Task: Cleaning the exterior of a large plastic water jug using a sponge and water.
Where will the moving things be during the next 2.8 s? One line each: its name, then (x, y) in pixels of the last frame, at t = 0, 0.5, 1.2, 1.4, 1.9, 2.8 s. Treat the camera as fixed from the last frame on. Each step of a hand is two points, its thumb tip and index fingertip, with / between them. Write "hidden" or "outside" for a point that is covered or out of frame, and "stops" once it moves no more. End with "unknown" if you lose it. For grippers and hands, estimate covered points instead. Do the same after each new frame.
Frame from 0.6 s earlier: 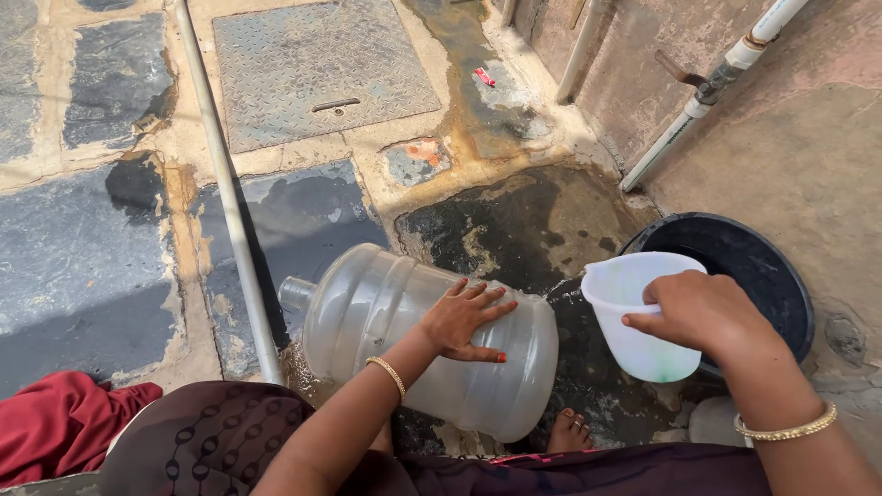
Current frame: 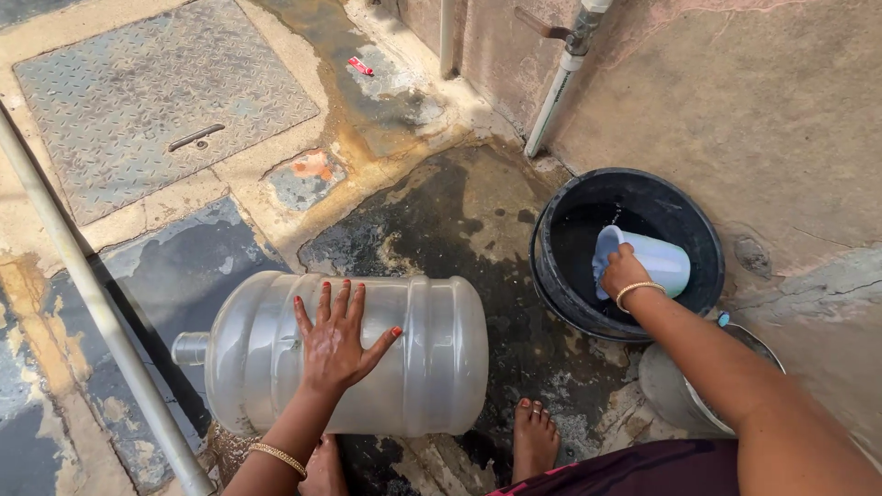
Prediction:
large clear plastic water jug: (347, 355) (357, 359) (365, 329) (389, 310) (384, 327) (272, 286)
white plastic mug: (644, 266) (636, 244) (537, 389) (536, 366) (536, 337) (510, 404)
left hand: (399, 331)/(357, 283) (415, 393)/(406, 319) (294, 284)/(244, 277) (242, 281)/(210, 325) (241, 301)/(251, 305) (377, 267)/(364, 242)
right hand: (617, 285)/(616, 283) (632, 265)/(643, 251) (541, 402)/(568, 394) (520, 388)/(546, 385) (512, 372)/(540, 367) (430, 215)/(408, 227)

